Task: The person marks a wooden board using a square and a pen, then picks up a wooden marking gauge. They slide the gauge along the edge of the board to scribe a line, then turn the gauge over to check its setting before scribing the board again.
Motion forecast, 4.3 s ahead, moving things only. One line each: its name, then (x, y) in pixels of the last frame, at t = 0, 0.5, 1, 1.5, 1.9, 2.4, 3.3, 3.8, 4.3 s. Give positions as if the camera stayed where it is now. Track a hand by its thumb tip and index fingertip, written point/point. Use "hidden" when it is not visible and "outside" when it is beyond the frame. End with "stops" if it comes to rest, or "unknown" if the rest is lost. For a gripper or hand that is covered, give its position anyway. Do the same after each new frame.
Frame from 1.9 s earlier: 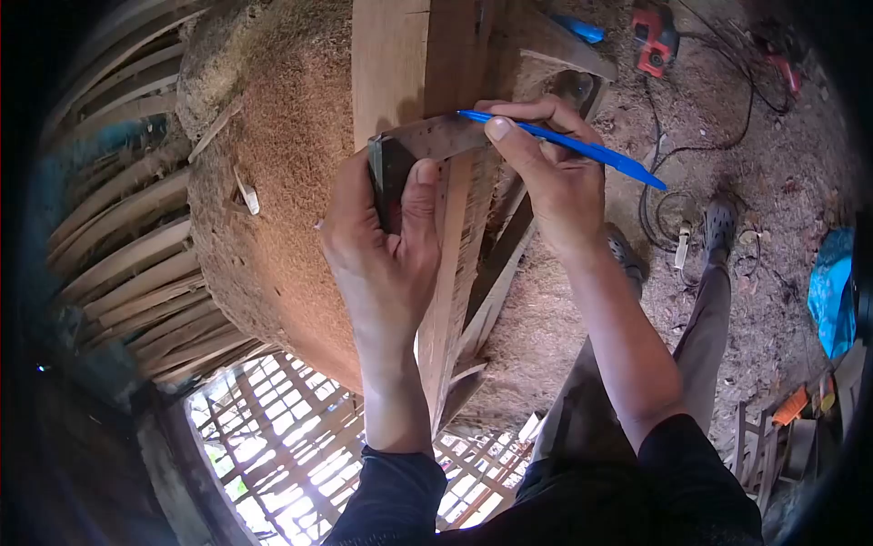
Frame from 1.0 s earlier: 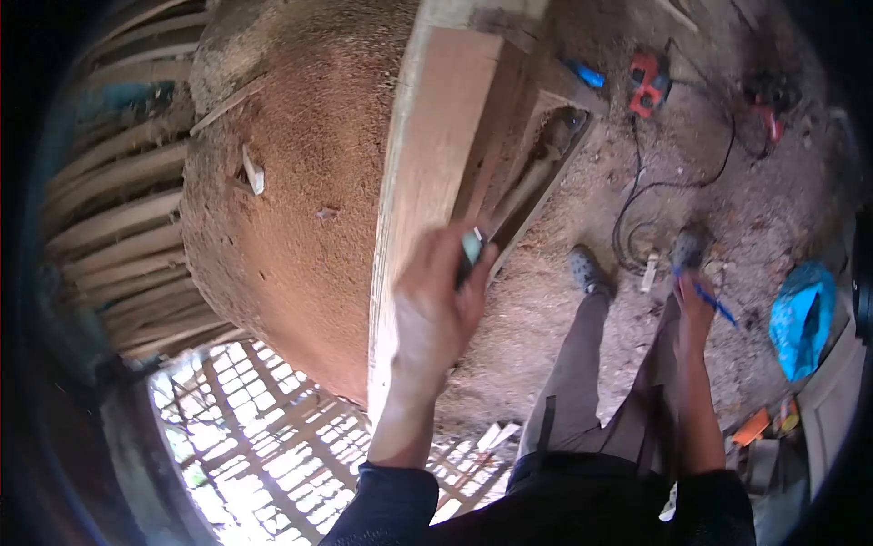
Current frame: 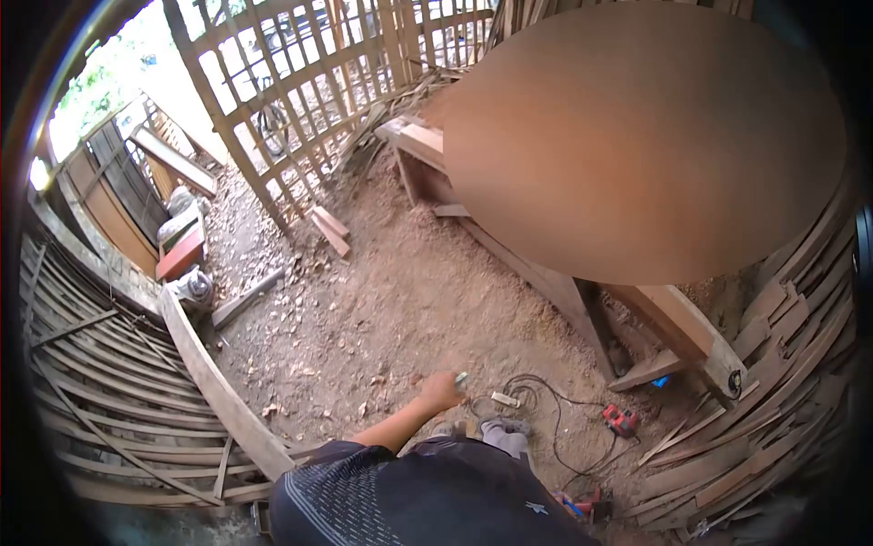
steel try square with red handle: (462, 379) (371, 423) (554, 430) (527, 426) (468, 416) (454, 359) (722, 310) (722, 343) (717, 335)
blue pen: hidden hidden (620, 536) (585, 543) (619, 481) (620, 428) (727, 363) (727, 381) (734, 364)
left hand: (464, 394)/(457, 382) (412, 433)/(391, 428) (556, 438)/(536, 435) (523, 428)/(512, 439) (449, 416)/(446, 425) (420, 385)/(439, 397) (685, 336)/(689, 293) (631, 320)/(627, 286) (626, 326)/(619, 294)
right hand: (564, 477)/(562, 480) (562, 497)/(563, 501) (611, 522)/(609, 523) (570, 536)/(566, 539) (606, 473)/(604, 473) (610, 411)/(602, 409) (721, 340)/(719, 337) (726, 367)/(725, 365) (737, 362)/(736, 351)

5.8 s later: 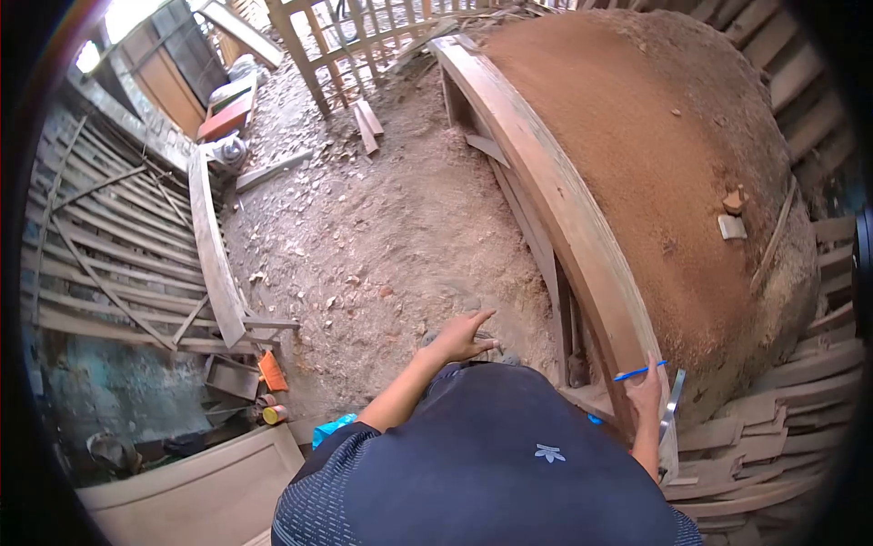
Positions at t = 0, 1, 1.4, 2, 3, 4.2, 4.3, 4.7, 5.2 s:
blue pen: (640, 371) (630, 426) (602, 441) (622, 423) (499, 227) (562, 358) (559, 358) (531, 327) (638, 341)
long reddish wooden board: (566, 225) (565, 231) (536, 235) (502, 233) (461, 206) (459, 168) (464, 157) (436, 149) (499, 152)
left hand: (495, 344)/(491, 309) (571, 200)/(548, 213) (537, 219)/(543, 223) (454, 207)/(518, 215) (414, 210)/(481, 202) (408, 187)/(480, 178) (388, 168)/(438, 145) (473, 199)/(441, 167) (471, 227)/(452, 172)
right hand: (622, 377)/(651, 351) (601, 423)/(641, 406) (572, 450)/(601, 425) (617, 390)/(620, 364) (462, 228)/(470, 238) (518, 340)/(545, 333) (525, 329)/(557, 325) (509, 314)/(532, 300) (607, 307)/(671, 283)

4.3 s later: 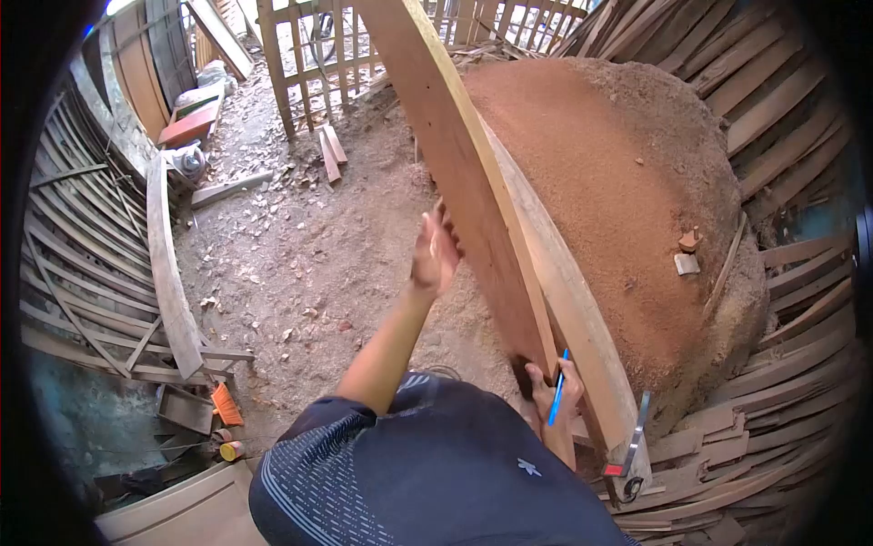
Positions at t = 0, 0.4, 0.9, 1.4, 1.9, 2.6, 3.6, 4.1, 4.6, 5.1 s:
steel try square with red handle: (636, 438) (636, 438) (636, 438) (636, 438) (636, 438) (636, 438) (636, 438) (622, 450) (624, 459) (612, 402)
blue pen: (558, 389) (521, 363) (647, 367) (672, 411) (644, 444) (599, 376) (634, 463) (598, 499) (581, 498) (591, 463)
long reddish wooden board: (477, 205) (437, 192) (500, 202) (535, 294) (556, 284) (531, 240) (551, 296) (565, 316) stops
left hand: (421, 212)/(457, 192) (484, 246)/(448, 212) (473, 271)/(457, 216) (501, 303)/(541, 261) (538, 290)/(587, 287) (511, 235)/(546, 244) (528, 298)/(563, 266) (570, 355)/(589, 319) (611, 434)/(618, 419) (632, 413)/(624, 420)
right hand: (525, 365)/(553, 361) (500, 352)/(521, 339) (623, 344)/(669, 322) (659, 399)/(681, 380) (633, 444)/(657, 422) (584, 382)/(610, 353) (650, 450)/(648, 453) (607, 476)/(604, 483) (596, 474)/(596, 486) (604, 441)/(597, 445)

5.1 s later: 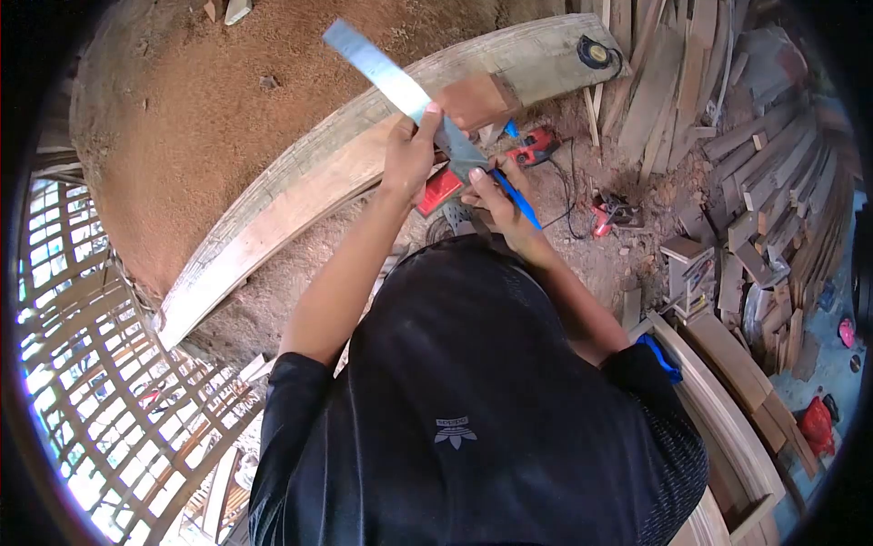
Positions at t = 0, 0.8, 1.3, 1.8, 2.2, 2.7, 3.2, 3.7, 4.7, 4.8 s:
steel try square with red handle: (426, 112) (471, 82) (473, 84) (473, 85) (472, 85) (472, 83) (470, 84) (470, 84) (470, 76) (470, 76)
blue pen: (516, 197) (535, 149) (534, 153) (534, 154) (534, 154) (533, 153) (534, 154) (534, 156) (526, 90) (526, 88)
left hand: (431, 106)/(446, 116) (468, 157)/(485, 96) stops
right hand: (475, 173)/(486, 177) (501, 127)/(497, 127) (500, 126)/(497, 124) (500, 126)/(496, 125) (500, 126)/(496, 124) (499, 126)/(496, 124) (500, 125)/(496, 123) (499, 126)/(496, 123) (502, 78)/(501, 78) (499, 76)/(498, 77)

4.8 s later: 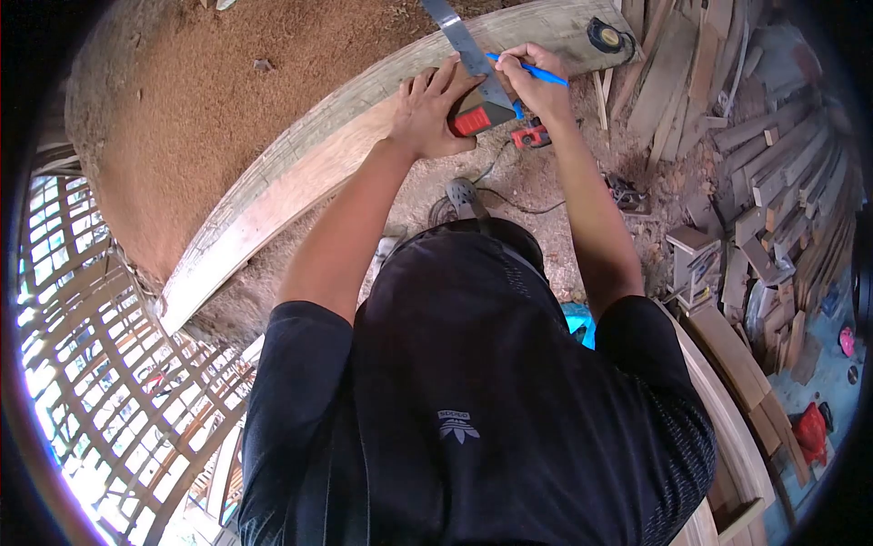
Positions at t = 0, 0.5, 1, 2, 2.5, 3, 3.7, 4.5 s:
steel try square with red handle: (472, 56) (472, 56) (472, 56) (473, 57) (452, 78) (466, 71) stops
blue pen: (531, 71) (528, 61) (556, 79) (553, 90) (513, 139) (531, 141) stops
right hand: (501, 57)/(501, 58) (498, 52)/(501, 54) (524, 75)/(524, 78) (520, 99)/(525, 101) (477, 126)/(471, 134) (497, 116)/(487, 123) stops

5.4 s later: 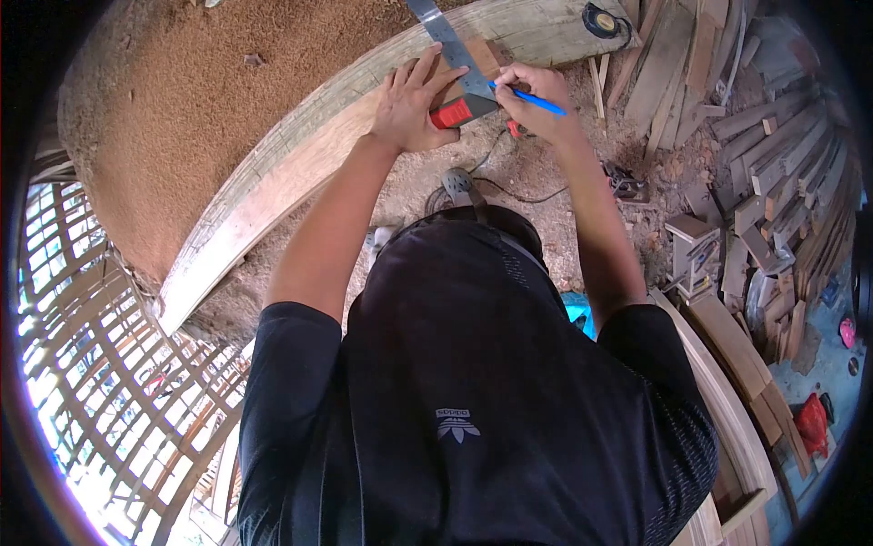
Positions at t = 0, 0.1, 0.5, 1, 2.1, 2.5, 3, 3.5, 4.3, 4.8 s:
steel try square with red handle: (457, 56) (457, 55) (456, 55) (456, 55) (419, 70) stops
blue pen: (529, 98) (536, 93) (525, 87) (551, 97) (492, 141) (499, 140) (507, 139) (490, 119) (493, 111) (488, 104)
left hand: (451, 131)/(469, 69) (450, 131)/(468, 69) (451, 131)/(469, 70) (453, 131)/(468, 69) (416, 148)/(429, 84) unknown
right hand: (501, 87)/(501, 79) (502, 91)/(504, 86) (495, 84)/(495, 76) (511, 102)/(514, 99) (451, 118)/(443, 125) unknown

